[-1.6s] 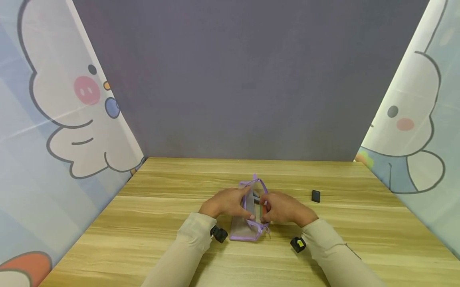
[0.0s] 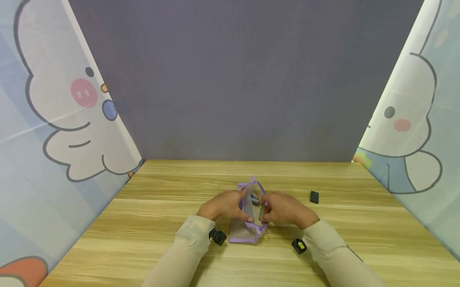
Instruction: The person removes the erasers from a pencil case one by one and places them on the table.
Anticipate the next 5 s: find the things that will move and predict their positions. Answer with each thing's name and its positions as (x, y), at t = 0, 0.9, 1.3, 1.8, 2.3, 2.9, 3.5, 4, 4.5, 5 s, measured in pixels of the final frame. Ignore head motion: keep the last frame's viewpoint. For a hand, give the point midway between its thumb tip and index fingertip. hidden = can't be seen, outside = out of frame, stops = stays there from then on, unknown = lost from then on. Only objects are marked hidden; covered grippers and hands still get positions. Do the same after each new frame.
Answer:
orange and green eraser: (262, 211) (263, 213) (263, 213) (264, 213) (268, 209) (271, 204) (274, 199) (275, 196) (278, 193) (282, 190)
right hand: (261, 218) (262, 216) (261, 220) (262, 221) (264, 215) (268, 209) (271, 205) (273, 202) (277, 198) (282, 196)

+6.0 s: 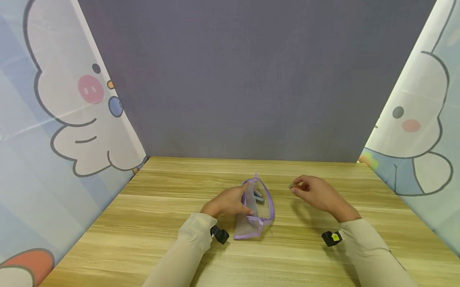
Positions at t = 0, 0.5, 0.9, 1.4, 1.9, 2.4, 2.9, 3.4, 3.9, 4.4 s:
orange and green eraser: (293, 186) (297, 184) (299, 184) (301, 184) (305, 182) (310, 181) (313, 182) (314, 185) (317, 189) (322, 194)
right hand: (294, 190) (298, 188) (300, 188) (302, 187) (307, 185) (312, 184) (314, 184) (316, 187) (319, 192) (326, 196)

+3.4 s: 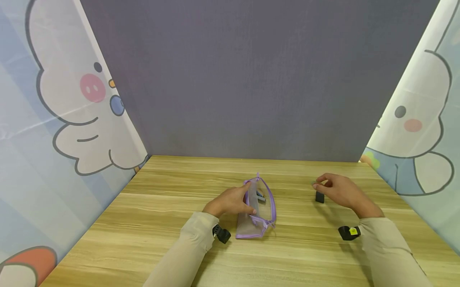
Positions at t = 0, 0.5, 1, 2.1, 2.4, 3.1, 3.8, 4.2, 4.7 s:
orange and green eraser: (316, 184) (318, 189) (323, 193) (332, 201) (332, 202) stops
right hand: (317, 186) (321, 191) (327, 195) (336, 202) (336, 204) (336, 204) (335, 199) (331, 196) (321, 195)

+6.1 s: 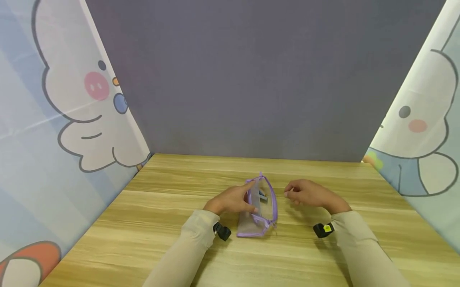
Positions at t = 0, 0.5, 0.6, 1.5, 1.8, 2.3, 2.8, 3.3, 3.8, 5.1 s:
right hand: (286, 197) (281, 192) (279, 191) (268, 196) (268, 198) (267, 201) (267, 204) (267, 203) (269, 199) (272, 197)

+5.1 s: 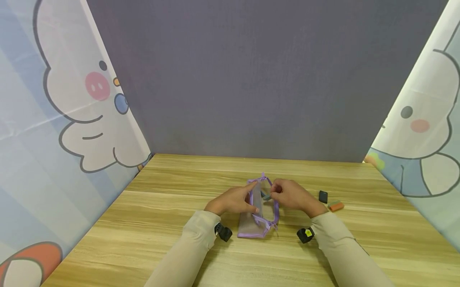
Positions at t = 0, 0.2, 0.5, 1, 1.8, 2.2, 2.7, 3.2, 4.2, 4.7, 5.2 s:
blue-gray eraser: (267, 198) (267, 198) (267, 197) (269, 197) (273, 199) (277, 198) (284, 195) (289, 193) (297, 192) (301, 192) (305, 192)
right hand: (273, 197) (273, 197) (274, 197) (276, 199) (279, 203) (282, 201) (292, 197) (296, 193) (302, 191) (306, 191) (311, 191)

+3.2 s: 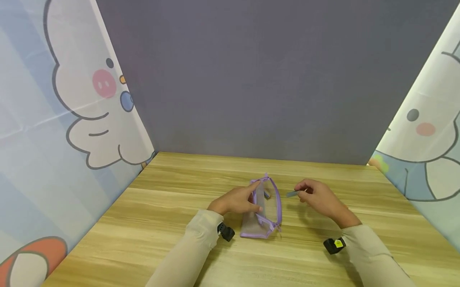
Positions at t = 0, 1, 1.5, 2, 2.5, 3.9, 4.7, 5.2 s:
blue-gray eraser: (293, 194) (300, 193) (304, 193) (308, 193) (309, 195) (311, 196) (314, 199) (314, 202)
right hand: (300, 193) (306, 192) (310, 192) (315, 192) (316, 193) (318, 196) (322, 202) (322, 201)

